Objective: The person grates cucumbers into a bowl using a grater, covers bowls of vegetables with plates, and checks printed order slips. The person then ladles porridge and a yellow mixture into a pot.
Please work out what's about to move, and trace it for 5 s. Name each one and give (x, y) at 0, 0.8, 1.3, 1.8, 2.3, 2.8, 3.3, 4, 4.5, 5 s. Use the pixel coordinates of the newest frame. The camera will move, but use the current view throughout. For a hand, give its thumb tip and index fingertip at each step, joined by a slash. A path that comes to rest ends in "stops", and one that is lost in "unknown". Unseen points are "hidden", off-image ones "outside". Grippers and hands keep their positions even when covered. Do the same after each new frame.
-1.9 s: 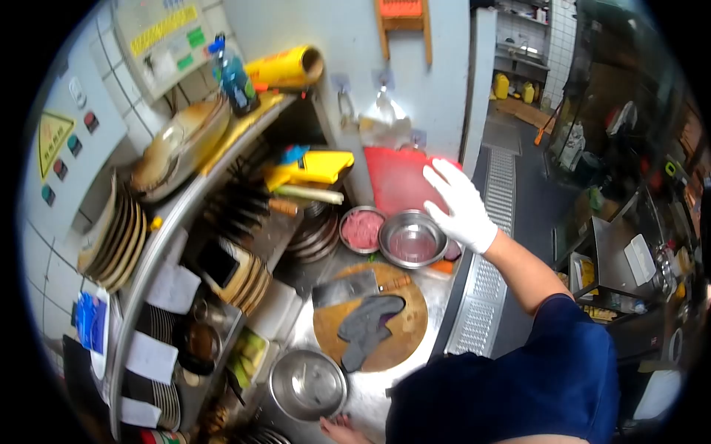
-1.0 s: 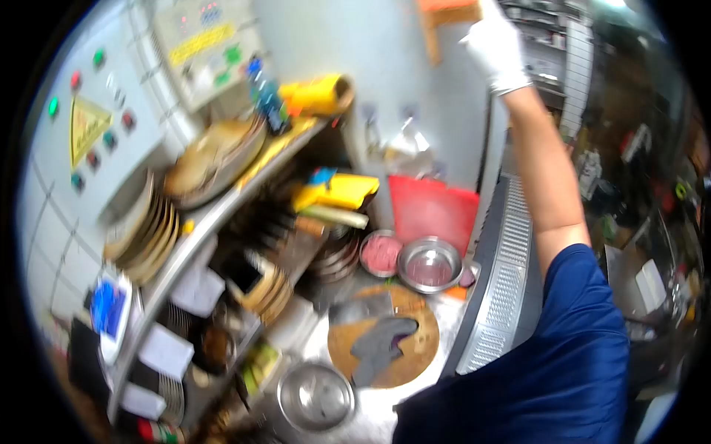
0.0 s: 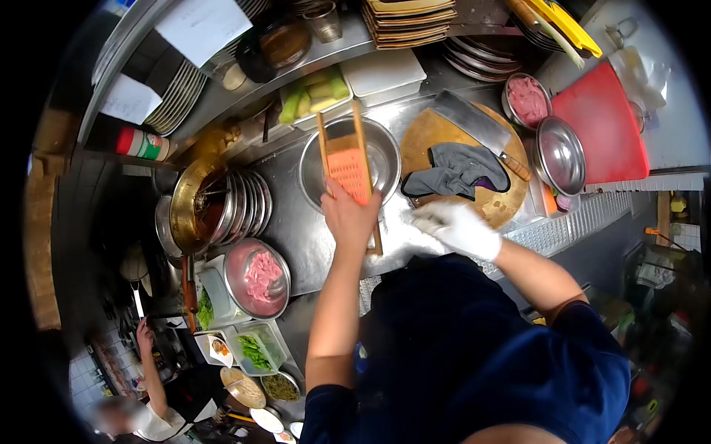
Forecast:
long peeled green vegetable: hidden (299, 90) (282, 184) (289, 189) (295, 194) stops
thick peeled green vegetable: hidden (338, 82) (338, 82) (336, 84) (292, 121) hidden hidden hidden (280, 192) (280, 192)
short peeled green vegetable: hidden hidden hidden hidden hidden (342, 79) (333, 81) (319, 83) (301, 198) (295, 236)
left hand: (378, 195)/(327, 178) (302, 105)/(290, 95) (295, 213)/(278, 203) (325, 83)/(314, 85) (300, 136)/(284, 120) (303, 122)/(293, 117) (338, 70)/(336, 72) (305, 93)/(307, 90) (321, 201)/(311, 198) (319, 238)/(309, 232)
right hand: (417, 223)/(419, 212) (386, 196)/(380, 202) (384, 195)/(376, 201) (384, 194)/(376, 203) (384, 193)/(374, 200) (384, 190)/(374, 197) (386, 191)/(375, 198) (381, 192)/(370, 201) (372, 198)/(364, 190) (369, 194)/(358, 204)

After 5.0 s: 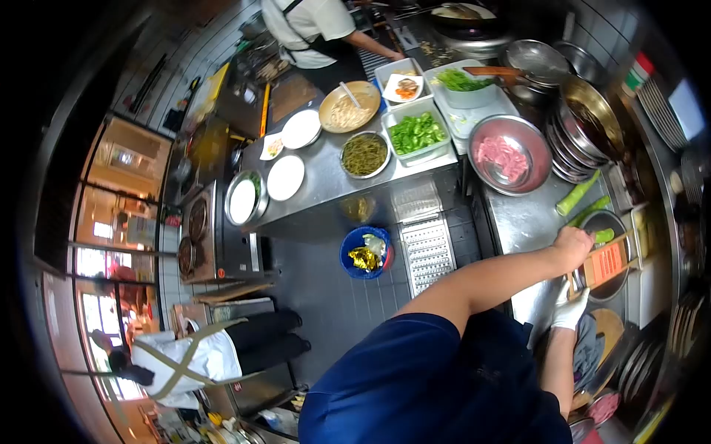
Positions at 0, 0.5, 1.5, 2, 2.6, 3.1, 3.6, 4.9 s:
short peeled green vegetable: (601, 236) (606, 271) (615, 282) (612, 277) (625, 279) (630, 279) (628, 279) (627, 287)
left hand: (584, 250)/(586, 239) (568, 279)/(587, 269) (584, 281)/(601, 273) (583, 279)/(597, 271) (600, 275)/(610, 269) (605, 271)/(614, 266) (606, 270)/(613, 266) (600, 273)/(613, 267)

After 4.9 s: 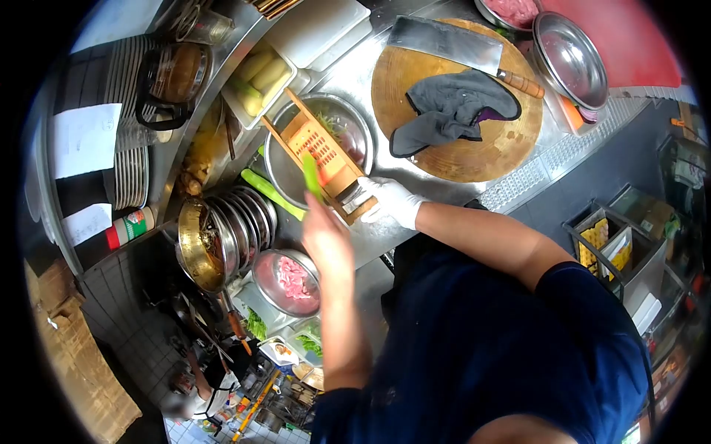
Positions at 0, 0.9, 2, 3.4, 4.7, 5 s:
short peeled green vegetable: (312, 178) (295, 160) (312, 202) (282, 139) (314, 203) (307, 207)
left hand: (327, 207)/(309, 189) (309, 189)/(300, 175) (320, 226)/(313, 218) (289, 153)/(286, 158) (308, 233)/(305, 218) (315, 228)/(302, 217)
right hand: (360, 177)/(355, 191) (359, 178)/(354, 191) (361, 180)/(359, 182) (360, 178)/(358, 184) (325, 208)/(311, 186) (333, 164)/(328, 144)

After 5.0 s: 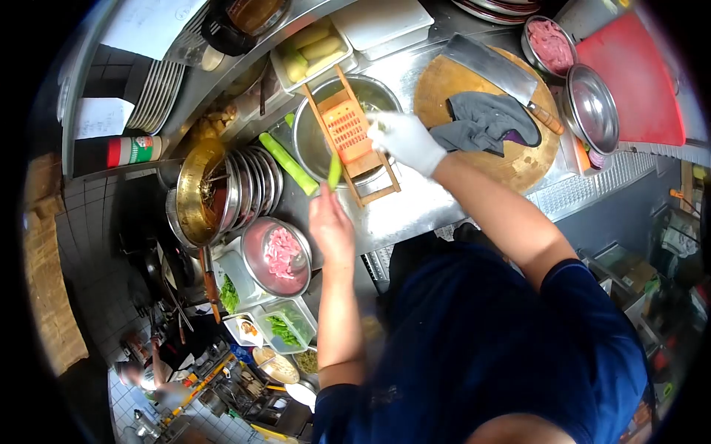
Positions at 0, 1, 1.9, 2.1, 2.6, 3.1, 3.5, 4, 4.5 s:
long peeled green vegetable: (290, 121) (290, 121) (290, 121) (290, 121) (290, 121) (290, 121) (290, 121) (300, 179) (368, 222)
short peeled green vegetable: (334, 172) (342, 132) (330, 106) (309, 95) (352, 323) hidden hidden hidden hidden
left hand: (336, 195)/(326, 181) (348, 151)/(349, 143) (332, 125)/(334, 121) (310, 111)/(304, 103) (355, 331)/(354, 327) (383, 345)/(384, 349) (344, 227)/(324, 221) (322, 210)/(304, 198) (375, 294)/(338, 269)
right hand: (371, 139)/(369, 121) (394, 182)/(396, 186) (391, 183)/(393, 183) (393, 183)/(396, 183) (382, 164)/(391, 175) (377, 162)/(368, 165) (385, 163)/(380, 170) (411, 166)/(411, 157) (354, 262)/(346, 244)

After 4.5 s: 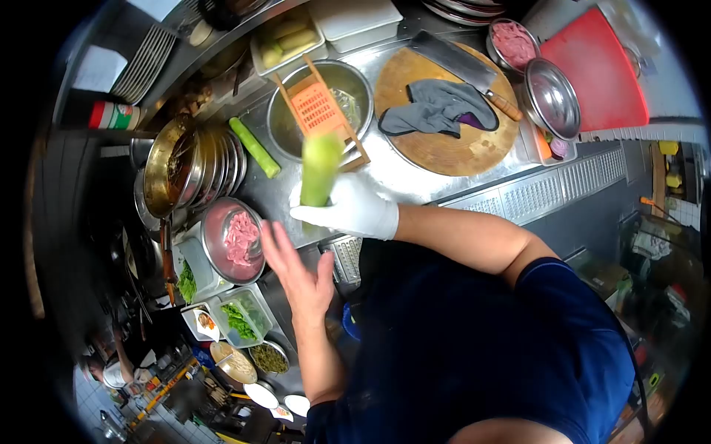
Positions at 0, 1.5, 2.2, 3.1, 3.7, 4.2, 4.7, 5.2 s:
long peeled green vegetable: (319, 178) (355, 122) (354, 116) (354, 99) (325, 71) (348, 121) (353, 107) (344, 97)
left hand: (323, 255)/(286, 224) (317, 192)/(309, 159) (313, 174)/(307, 146) (315, 165)/(308, 141) (311, 124)/(303, 106) (331, 207)/(316, 184) (320, 178)/(312, 155) (319, 159)/(311, 143)
right hand: (302, 213)/(296, 197) (341, 141)/(337, 152) stops

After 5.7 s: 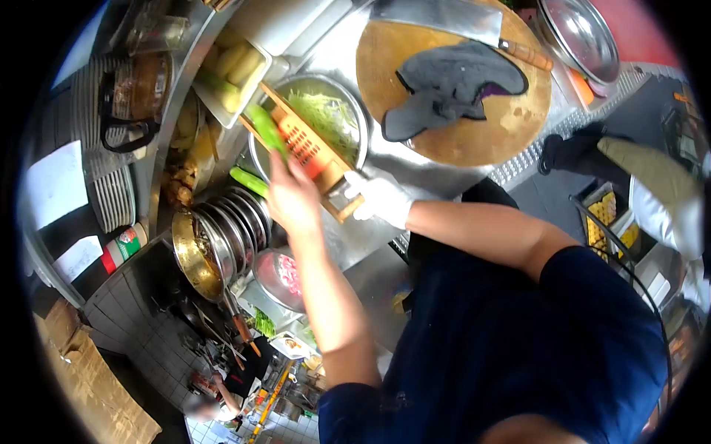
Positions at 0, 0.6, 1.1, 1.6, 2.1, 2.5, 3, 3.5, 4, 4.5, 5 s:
long peeled green vegetable: (270, 133) (336, 203) (311, 175) (267, 129) (260, 132) (302, 170) (318, 183) (297, 159) (269, 128) (261, 134) (307, 169)
left hand: (301, 177)/(285, 167) (339, 226)/(320, 211) (325, 197)/(307, 187) (292, 160)/(279, 153) (281, 155)/(268, 149) (319, 191)/(309, 188) (329, 201)/(314, 194) (309, 174)/(297, 172) (286, 146)/(277, 149) (270, 144)/(261, 148) (323, 181)/(314, 187)

